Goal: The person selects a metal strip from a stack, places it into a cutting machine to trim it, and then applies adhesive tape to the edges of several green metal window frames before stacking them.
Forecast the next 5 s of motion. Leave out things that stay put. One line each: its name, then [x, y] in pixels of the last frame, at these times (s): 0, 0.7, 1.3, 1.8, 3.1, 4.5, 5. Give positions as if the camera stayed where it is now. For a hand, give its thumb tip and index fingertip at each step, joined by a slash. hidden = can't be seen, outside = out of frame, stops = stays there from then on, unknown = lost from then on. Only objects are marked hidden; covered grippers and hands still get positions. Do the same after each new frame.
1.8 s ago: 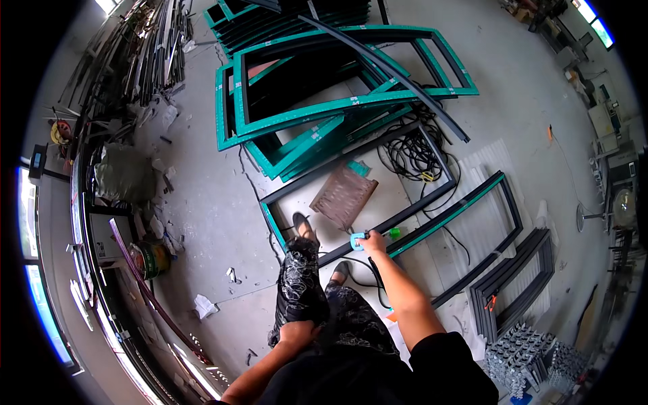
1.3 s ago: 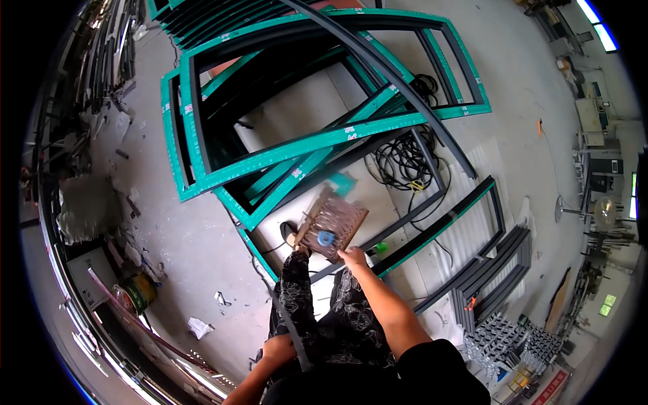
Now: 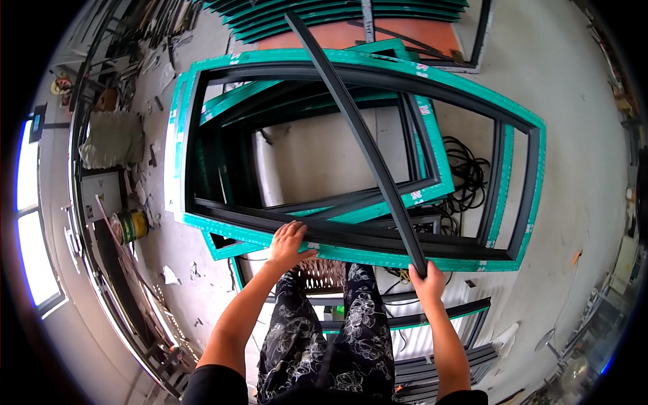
long dark gray metal strip: [367, 140] [278, 278] [259, 270] [461, 124] [320, 230] [380, 236] [375, 235]
long dark gray metal strip: [367, 140] [272, 277] [255, 248] [261, 248] [226, 234] stops
left hand: [314, 251]/[304, 225] [256, 275]/[259, 275] [251, 246]/[255, 251] [252, 244]/[257, 251] [288, 237]/[277, 222] [266, 219]/[261, 211] [261, 213]/[258, 210]
right hand: [410, 267]/[422, 270] [298, 286]/[312, 282] [293, 286]/[300, 274] [408, 256]/[424, 249] [406, 259]/[410, 243] [383, 239]/[387, 228] [382, 241]/[387, 229]

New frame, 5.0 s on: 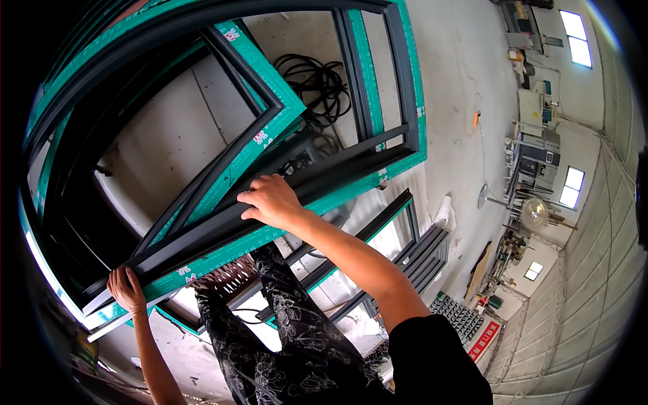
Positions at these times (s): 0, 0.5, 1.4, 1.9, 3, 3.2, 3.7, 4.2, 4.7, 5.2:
long dark gray metal strip: [238, 211] [236, 212] [235, 214] [189, 235] [127, 75] [125, 67] [172, 32] [173, 23] [154, 35] [132, 216]
left hand: [126, 269]/[123, 266] [125, 270]/[122, 267] [145, 273]/[129, 267] [146, 273]/[125, 264] [74, 121]/[67, 110] [67, 115]/[63, 105] [61, 115]/[62, 99] [56, 106]/[59, 93] [67, 101]/[68, 90] [69, 286]/[55, 278]
right hand: [246, 216]/[243, 199] [254, 231]/[244, 195] [282, 200]/[276, 170] [292, 186]/[284, 168] [285, 45]/[287, 25] [272, 36]/[274, 17] [249, 22]/[255, 5] [252, 6]/outside [252, 10]/outside [290, 203]/[290, 186]

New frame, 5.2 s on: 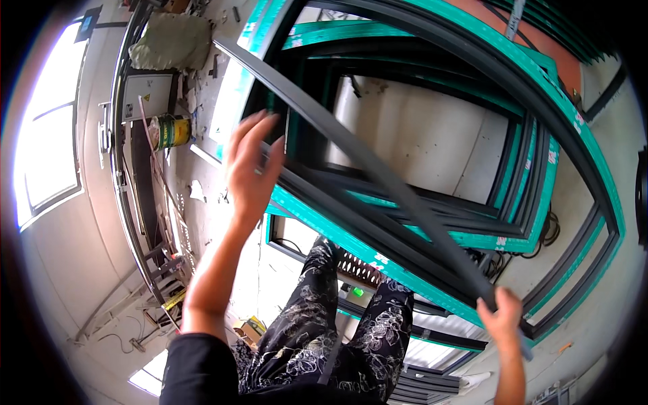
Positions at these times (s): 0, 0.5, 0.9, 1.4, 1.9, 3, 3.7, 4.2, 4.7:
long dark gray metal strip: [375, 167] [288, 178] [205, 206] [143, 205] [109, 197] [105, 54] [129, 7] [120, 23] [122, 26]
long dark gray metal strip: [208, 158] [284, 211] [223, 232] [155, 214] [119, 200] [113, 52] [136, 7] [129, 25] [129, 27]
left hand: [277, 144]/[272, 121] [303, 217]/[302, 220] [245, 262]/[253, 254] [161, 251]/[180, 237] [118, 217]/[128, 209] [116, 39]/[117, 42] outside [127, 17]/[128, 15] [124, 30]/[119, 39]
right hand: [480, 305]/[492, 298] [383, 320]/[393, 309] [290, 312]/[302, 295] [179, 287]/[187, 269] [127, 231]/[133, 213] [115, 44]/[116, 35] unknown

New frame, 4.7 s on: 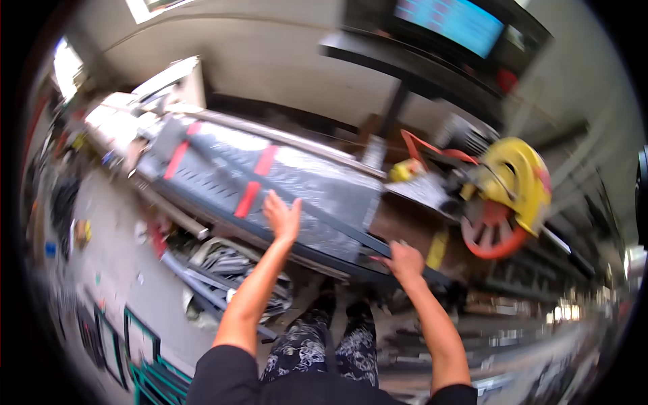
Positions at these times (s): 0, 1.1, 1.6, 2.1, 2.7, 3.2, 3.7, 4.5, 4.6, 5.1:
long dark gray metal strip: [304, 207] [324, 187] [320, 184] [323, 184] stops
long dark gray metal strip: [304, 207] [324, 187] [320, 184] [323, 184] stops
left hand: [297, 201]/[271, 191] [352, 206]/[359, 197] [354, 204]/[361, 194] [359, 205]/[360, 195] [364, 206]/[366, 196] [365, 206]/[367, 194] [364, 206]/[366, 195] stops
right hand: [378, 258]/[395, 252] [581, 277]/[571, 277] [565, 249]/[568, 241] [551, 274]/[562, 260] [454, 331]/[457, 337] [454, 329]/[457, 336] [446, 329]/[449, 336] [456, 330]/[461, 338] stops

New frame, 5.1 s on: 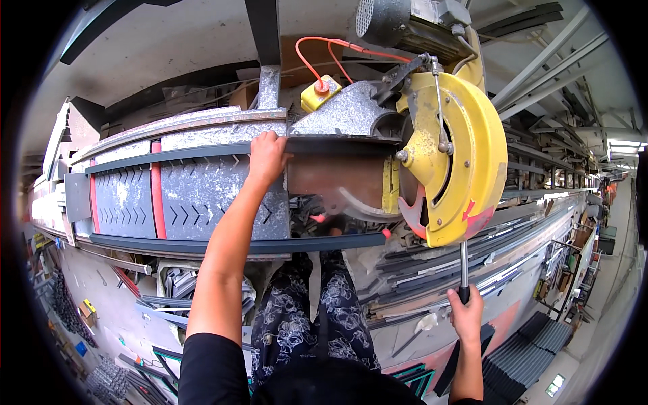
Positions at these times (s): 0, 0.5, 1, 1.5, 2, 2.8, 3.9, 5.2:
long dark gray metal strip: [235, 149] [237, 149] [235, 148] [237, 148] [242, 147] [215, 175] [168, 343] outside
long dark gray metal strip: [235, 149] [237, 149] [235, 148] [237, 148] [242, 147] [215, 175] [168, 343] outside
left hand: [289, 155]/[284, 143] [290, 155]/[287, 143] [291, 155]/[287, 142] [290, 155]/[286, 142] [292, 154]/[288, 140] [286, 185]/[280, 178] [258, 393]/[253, 386] outside
right hand: [450, 290]/[455, 296] [449, 289]/[454, 296] [443, 286]/[450, 295] [438, 285]/[445, 294] [420, 269]/[424, 277] [568, 248]/[575, 240] [279, 353]/[286, 343] outside

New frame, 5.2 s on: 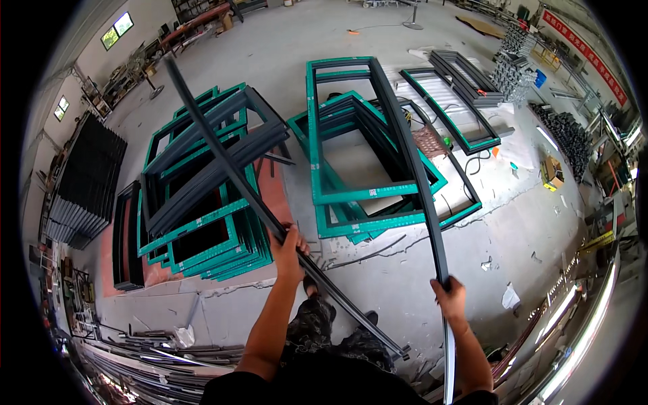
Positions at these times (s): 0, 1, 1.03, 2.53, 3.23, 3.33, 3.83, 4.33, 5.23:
long dark gray metal strip: [427, 202] [331, 192] [330, 193] [328, 135] [323, 145] [319, 145] [321, 153] [322, 156] [331, 146]
long dark gray metal strip: [268, 218] [270, 103] [273, 100] [307, 131] [309, 131] [303, 133] [299, 139] [301, 138] [385, 130]
left hand: [294, 226]/[289, 226] [282, 113]/[286, 111] [286, 112]/[289, 110] [313, 127]/[308, 129] [320, 123]/[307, 124] [316, 124]/[302, 124] [313, 123]/[303, 126] [315, 122]/[305, 126] [377, 117]/[382, 125]
right hand: [433, 282]/[440, 291] [336, 199]/[345, 198] [336, 200]/[345, 199] [347, 170]/[352, 175] [333, 162]/[337, 169] [329, 162]/[333, 170] [333, 178]/[334, 181] [332, 185]/[336, 189] [401, 184]/[410, 180]

